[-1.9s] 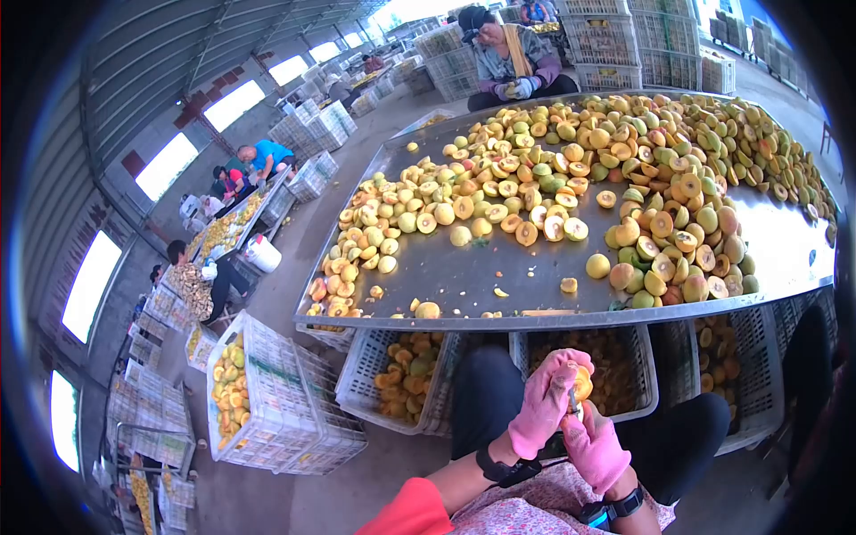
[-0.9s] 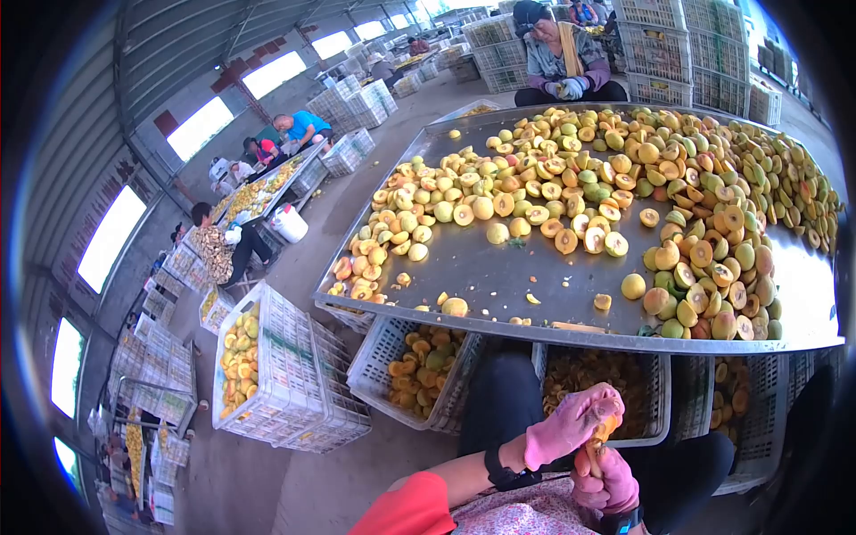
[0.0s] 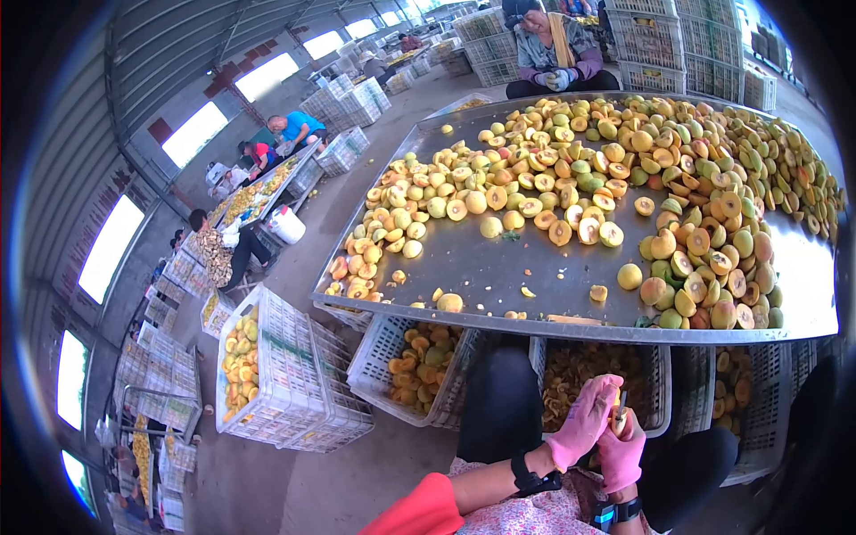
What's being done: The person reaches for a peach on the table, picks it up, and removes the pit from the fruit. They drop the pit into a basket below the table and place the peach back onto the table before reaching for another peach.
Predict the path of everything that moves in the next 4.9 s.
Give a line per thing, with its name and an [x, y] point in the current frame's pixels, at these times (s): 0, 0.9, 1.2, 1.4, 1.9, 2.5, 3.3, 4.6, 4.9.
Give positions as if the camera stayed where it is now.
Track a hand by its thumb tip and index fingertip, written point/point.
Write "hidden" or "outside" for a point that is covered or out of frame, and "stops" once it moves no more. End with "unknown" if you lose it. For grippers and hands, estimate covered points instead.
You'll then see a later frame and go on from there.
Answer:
pitting tool with metal loop: [619, 417] [628, 408] [629, 399] [613, 399] [600, 416] [591, 423] [566, 425] [621, 426] [603, 437]
pale yellow peach half: [629, 277] [640, 273] [645, 317] [625, 377] [616, 402] [606, 413] [573, 410] [625, 381] hidden
left hand: [611, 389]/[616, 380] [634, 288]/[639, 263] [623, 299]/[644, 300] [601, 345]/[627, 352] [594, 381]/[612, 376] [603, 381]/[608, 387] [583, 373]/[582, 410] [626, 347]/[632, 370] [471, 320]/[454, 310]
right hand: [597, 423]/[604, 413] [622, 415]/[621, 409] [623, 410]/[622, 406] [604, 413]/[613, 411] [589, 427]/[603, 430] [580, 437]/[595, 435] [564, 432]/[550, 454] [632, 426]/[608, 444] [598, 445]/[619, 422]

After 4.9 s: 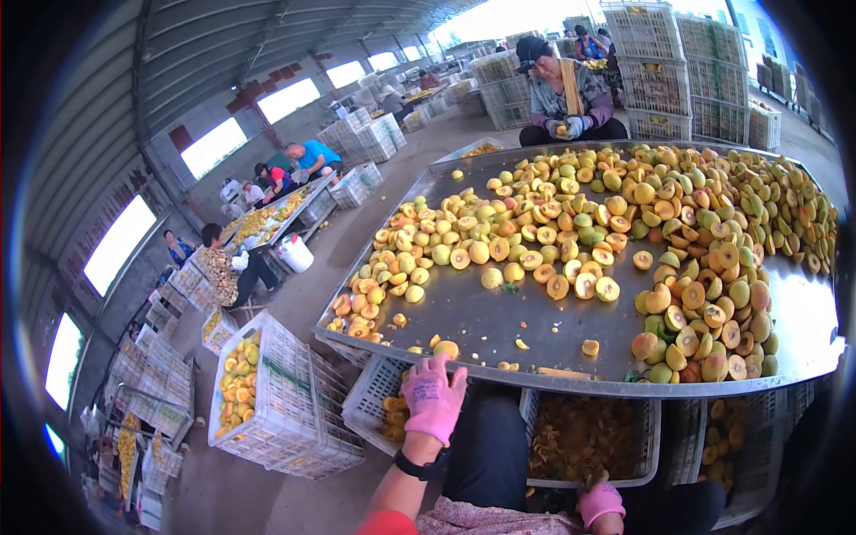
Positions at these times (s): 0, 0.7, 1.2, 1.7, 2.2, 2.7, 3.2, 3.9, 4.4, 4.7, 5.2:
pitting tool with metal loop: [588, 484] [583, 484] [583, 489] [615, 452] [608, 389] [600, 392] [599, 405] [584, 449] [589, 428] [631, 404] [616, 405]
yellow peach half: hidden hidden [649, 293] [624, 312] [607, 372] [601, 370] [603, 385] [480, 349] hidden hidden hidden
green-skinned peach half: hidden hidden [635, 332] [635, 332] [635, 332] [635, 332] [635, 332] [635, 332] [640, 343] [644, 351] [632, 384]
left hand: [463, 369]/[447, 359] [665, 322]/[651, 295] [649, 319]/[654, 294] [627, 297]/[636, 298] [600, 339]/[617, 356] [591, 343]/[608, 358] [599, 352]/[610, 381] [477, 329]/[476, 335] [622, 354]/[640, 334] [626, 334]/[637, 344] [606, 363]/[623, 377]
right hand: [583, 492]/[606, 470] [573, 492]/[584, 483] [573, 501]/[584, 487] [602, 466]/[615, 455] [598, 398]/[612, 396] [590, 401]/[602, 405] [599, 406]/[588, 430] [575, 461]/[593, 447] [581, 439]/[592, 438] [622, 416]/[628, 416] [606, 415]/[616, 419]

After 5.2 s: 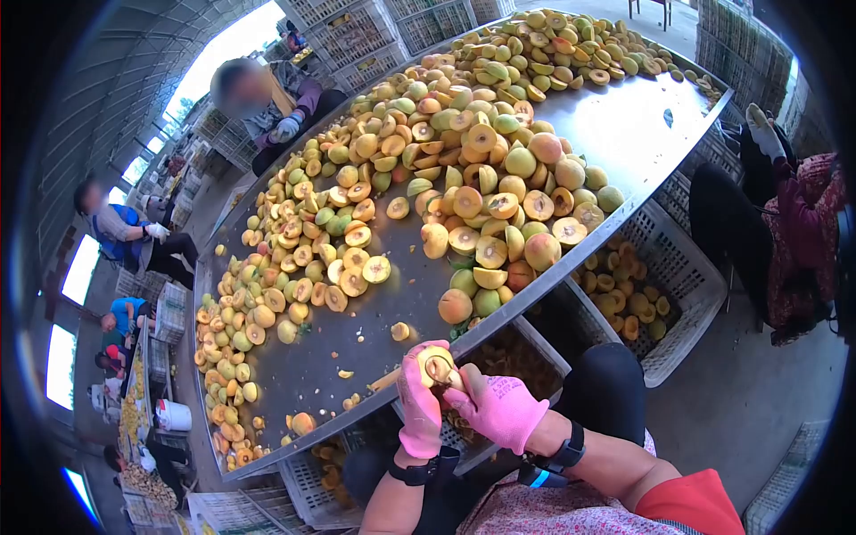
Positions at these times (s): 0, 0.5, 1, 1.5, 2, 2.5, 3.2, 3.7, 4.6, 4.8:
pitting tool with metal loop: [451, 379] [454, 394] [444, 411] [444, 418] [449, 425] [463, 416] [458, 419] [455, 404] [433, 370] [441, 366]
green-skinned peach half: [435, 365] [439, 377] [429, 393] [426, 399] [421, 407] [401, 392] hidden hidden hidden hidden
large yellow-green peach half: [376, 269] [376, 269] [376, 269] [376, 269] [376, 269] [376, 269] [376, 269] [377, 272] [408, 349] [420, 354]
left hand: [404, 354]/[439, 347] [406, 352]/[446, 365] [398, 366]/[442, 379] [386, 366]/[441, 385] [376, 375]/[433, 381] [363, 389]/[397, 366] [359, 277]/[351, 265] [385, 253]/[384, 257] [402, 329]/[413, 330] [381, 331]/[421, 329]
right hand: [447, 397]/[466, 388] [448, 408]/[465, 410] [447, 417]/[456, 442] [444, 423]/[453, 448] [457, 433]/[461, 458] [470, 436]/[479, 419] [460, 435]/[471, 422] [458, 420]/[463, 409] [427, 389]/[440, 368] [431, 383]/[448, 368]

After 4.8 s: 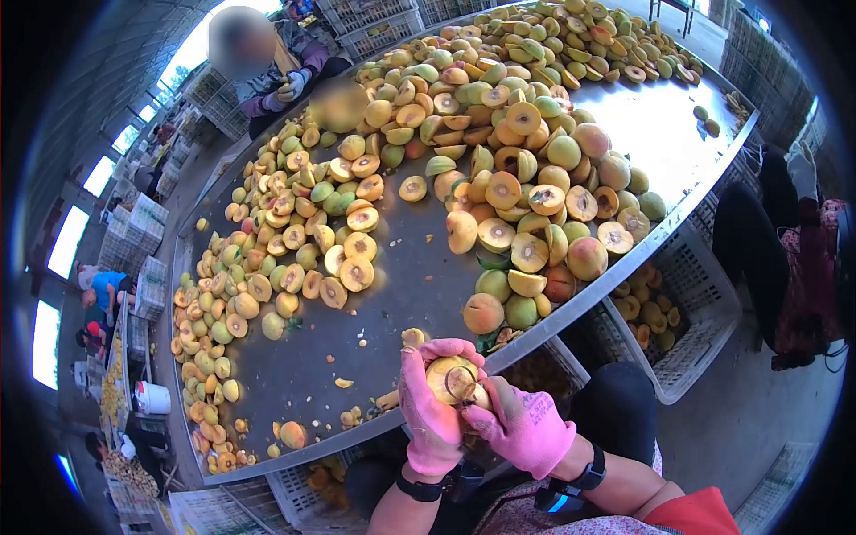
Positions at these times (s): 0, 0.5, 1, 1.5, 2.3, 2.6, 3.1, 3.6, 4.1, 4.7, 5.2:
pitting tool with metal loop: [475, 393] [479, 400] [480, 412] [484, 423] [492, 430] [505, 447] [516, 438] [496, 447] [515, 442] [542, 423] [514, 419]
large yellow-green peach half: [452, 380] [463, 385] [464, 396] [469, 405] [481, 409] [494, 423] [338, 478] hidden hidden hidden hidden
yellow-orange peach half: [292, 435] [292, 435] [292, 435] [292, 435] [292, 435] [292, 435] [292, 435] [289, 435] [269, 447] hidden hidden
red-blushed peach half: [483, 313] [483, 313] [483, 313] [483, 313] [483, 313] [483, 313] [483, 313] [483, 313] [483, 313] [478, 335] [492, 405]
left hand: [404, 352]/[454, 350] [406, 361]/[459, 362] [407, 363]/[473, 379] [420, 366]/[482, 399] [438, 365]/[494, 404] [444, 374]/[505, 410] [296, 461]/[334, 452] [299, 429]/[281, 428] [288, 448]/[269, 432] [469, 324]/[489, 306] [453, 381]/[507, 377]
right hand: [465, 415]/[482, 394] [470, 420]/[484, 400] [473, 429]/[477, 422] [484, 435]/[490, 459] [487, 441]/[490, 458] [519, 439]/[522, 478] [515, 457]/[526, 437] [498, 466]/[511, 445] [516, 458]/[529, 443] [541, 444]/[553, 430] [508, 440]/[523, 422]

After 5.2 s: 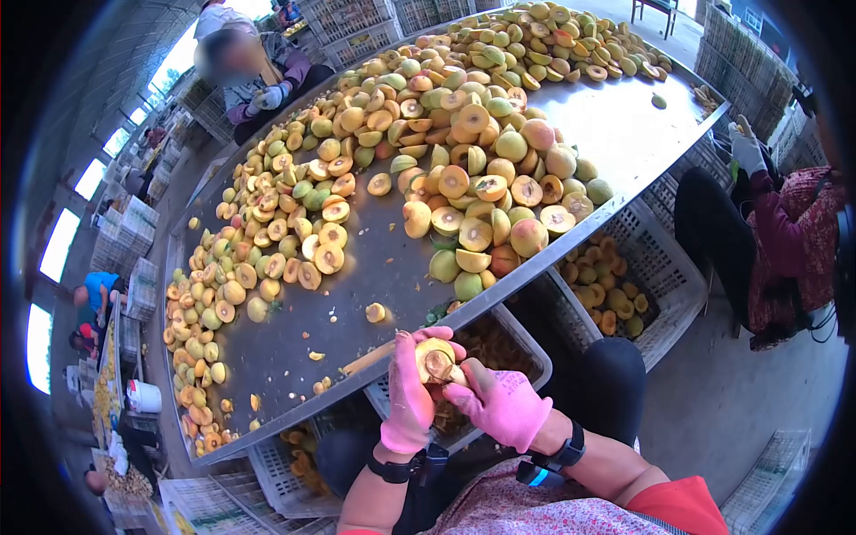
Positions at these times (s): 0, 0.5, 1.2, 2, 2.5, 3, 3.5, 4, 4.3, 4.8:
pitting tool with metal loop: [453, 373] [444, 388] [446, 393] [426, 420] [433, 436] [482, 411] [467, 412] [451, 412] [432, 394] [438, 369]
red-blushed peach half: [433, 360] [425, 372] [430, 376] [415, 400] [412, 399] [282, 439] hidden hidden hidden hidden
yellow peach half: [329, 258] [329, 258] [329, 258] [329, 258] [329, 258] [329, 258] [329, 258] [337, 257] [339, 290] [419, 354]
left hand: [395, 332]/[446, 335] [379, 348]/[432, 349] [379, 347]/[442, 356] [353, 360]/[422, 386] [358, 357]/[424, 383] [238, 422]/[277, 427] [275, 398]/[287, 395] [352, 269]/[332, 248] [337, 278]/[348, 268] [382, 330]/[425, 336]
right hand: [447, 391]/[464, 379] [437, 403]/[451, 396] [439, 407]/[447, 414] [428, 426]/[440, 449] [441, 441]/[450, 461] [474, 423]/[488, 410] [465, 428]/[466, 420] [457, 428]/[462, 421] [428, 416]/[438, 393] [433, 388]/[447, 373]

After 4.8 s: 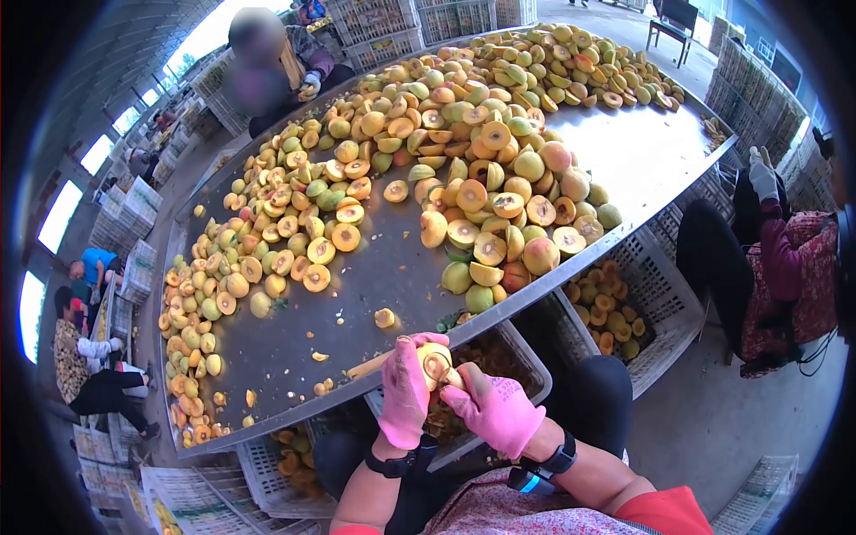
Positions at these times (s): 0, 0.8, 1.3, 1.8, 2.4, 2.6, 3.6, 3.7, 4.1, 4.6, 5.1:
pitting tool with metal loop: [449, 377] [452, 391] [441, 397] [432, 419] [450, 417] [476, 415] [536, 351] [535, 350] [517, 355] [478, 365] [444, 374]
yellow peach half: [432, 361] [436, 374] [429, 381] [425, 401] [282, 431] hidden hidden hidden hidden hidden hidden
orange peach half: [433, 229] [433, 229] [433, 229] [433, 229] [433, 229] [433, 229] [423, 251] [413, 235] [421, 262] [439, 394] [421, 357]
left hand: [398, 335]/[439, 344] [403, 360]/[438, 357] [382, 360]/[437, 359] [397, 350]/[443, 396] [245, 424]/[276, 407] [253, 422]/[243, 412] [412, 264]/[411, 212] [414, 256]/[421, 209] [442, 260]/[415, 254] [432, 376]/[464, 350] [381, 337]/[426, 333]
right hand: [444, 395]/[457, 382] [445, 402]/[455, 412] [446, 397]/[446, 423] [436, 420]/[444, 448] [450, 437]/[455, 415] [486, 433]/[493, 412] [522, 368]/[521, 349] [521, 364]/[524, 339] [495, 371]/[498, 344] [458, 397]/[462, 363] [436, 390]/[452, 380]

